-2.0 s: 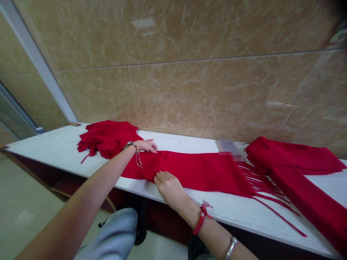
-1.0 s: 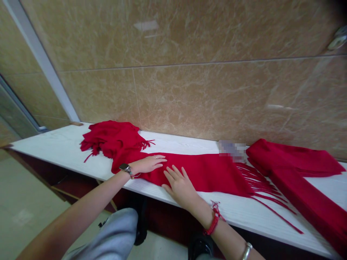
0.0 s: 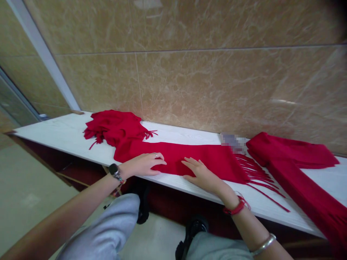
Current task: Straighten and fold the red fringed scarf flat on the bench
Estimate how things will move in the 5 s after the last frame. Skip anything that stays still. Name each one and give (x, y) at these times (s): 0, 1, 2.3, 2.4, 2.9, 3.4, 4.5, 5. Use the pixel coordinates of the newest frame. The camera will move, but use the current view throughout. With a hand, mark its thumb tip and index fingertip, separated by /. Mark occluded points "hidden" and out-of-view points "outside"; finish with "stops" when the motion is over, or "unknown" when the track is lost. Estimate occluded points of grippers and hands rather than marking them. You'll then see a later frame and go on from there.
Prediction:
red fringed scarf: (179, 157) (176, 156) (171, 159) stops
left hand: (159, 170)/(166, 166) (166, 166)/(168, 170) (168, 186)/(171, 176) (169, 181)/(171, 176) (167, 174)/(171, 176) (167, 183)/(175, 177) (166, 175)/(172, 166) (163, 170)/(170, 163)
right hand: (184, 176)/(180, 162) (191, 170)/(187, 174) (171, 147)/(169, 145) (171, 147)/(170, 146) (173, 146)/(171, 145) (165, 146)/(164, 146) (168, 149)/(163, 143) (173, 155)/(172, 146)

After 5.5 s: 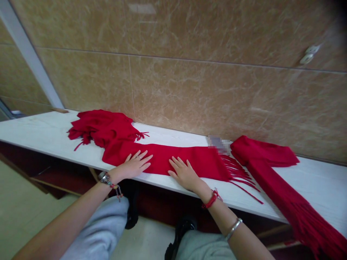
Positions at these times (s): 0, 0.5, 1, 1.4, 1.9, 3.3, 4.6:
left hand: (149, 167)/(153, 158) (123, 163)/(139, 158) (126, 161)/(138, 155) (134, 163)/(141, 155) (130, 156)/(134, 153) (118, 147)/(118, 150) (121, 143)/(121, 145)
right hand: (168, 172)/(169, 160) (160, 172)/(159, 159) (150, 168)/(141, 161) (148, 163)/(146, 164) (147, 166)/(146, 167) (149, 166)/(147, 168) (154, 164)/(149, 163)

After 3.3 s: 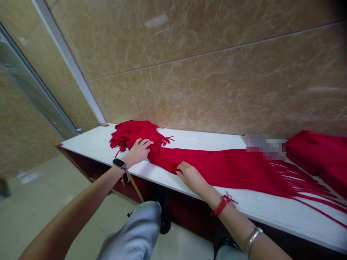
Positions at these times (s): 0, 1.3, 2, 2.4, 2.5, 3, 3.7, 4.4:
left hand: (147, 152)/(147, 155) (150, 149)/(150, 150) (144, 154)/(146, 154) (143, 150)/(149, 145) (141, 145)/(148, 142) (147, 156)/(153, 155) (128, 128)/(132, 124) (144, 161)/(145, 163)
right hand: (177, 171)/(176, 174) (182, 169)/(177, 168) (179, 175)/(173, 167) (180, 175)/(174, 168) (180, 174)/(175, 168) (180, 175)/(174, 166) (180, 174)/(174, 164) (177, 176)/(172, 167)

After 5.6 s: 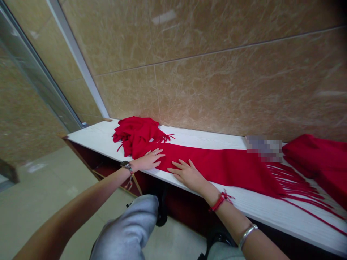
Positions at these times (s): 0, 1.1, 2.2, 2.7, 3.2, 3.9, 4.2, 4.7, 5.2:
left hand: (161, 161)/(166, 157) (163, 166)/(166, 166) (160, 158)/(160, 157) (160, 155)/(162, 152) (163, 151)/(163, 148) (162, 147)/(166, 144) (160, 146)/(163, 144) (158, 150)/(160, 150) (158, 143)/(158, 146)
right hand: (174, 175)/(168, 170) (178, 171)/(175, 171) (181, 175)/(169, 172) stops

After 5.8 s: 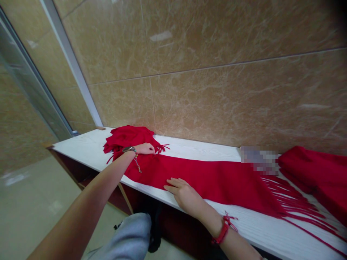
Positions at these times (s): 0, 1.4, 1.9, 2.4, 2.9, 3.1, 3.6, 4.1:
left hand: (152, 152)/(154, 155) (143, 162)/(142, 162) (140, 158)/(142, 160) (143, 148)/(147, 149) (146, 174)/(152, 165) (135, 176)/(142, 174) stops

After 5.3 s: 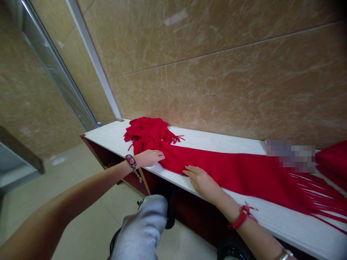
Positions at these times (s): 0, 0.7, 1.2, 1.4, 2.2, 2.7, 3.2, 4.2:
red fringed scarf: (204, 165) (205, 166) (205, 166) (205, 166) (202, 166) (201, 166) (192, 165) (194, 165)
left hand: (158, 161)/(163, 160) (153, 165)/(154, 168) (152, 167)/(153, 170) (152, 167)/(152, 170) (178, 163)/(178, 161) (174, 162)/(171, 159) (169, 163)/(169, 156) (169, 163)/(170, 156)
right hand: (191, 177)/(182, 172) (191, 177)/(182, 172) (192, 177)/(184, 175) (192, 178)/(183, 174) (197, 172)/(195, 160) (198, 158)/(195, 154) (171, 146)/(171, 149) (175, 147)/(175, 147)

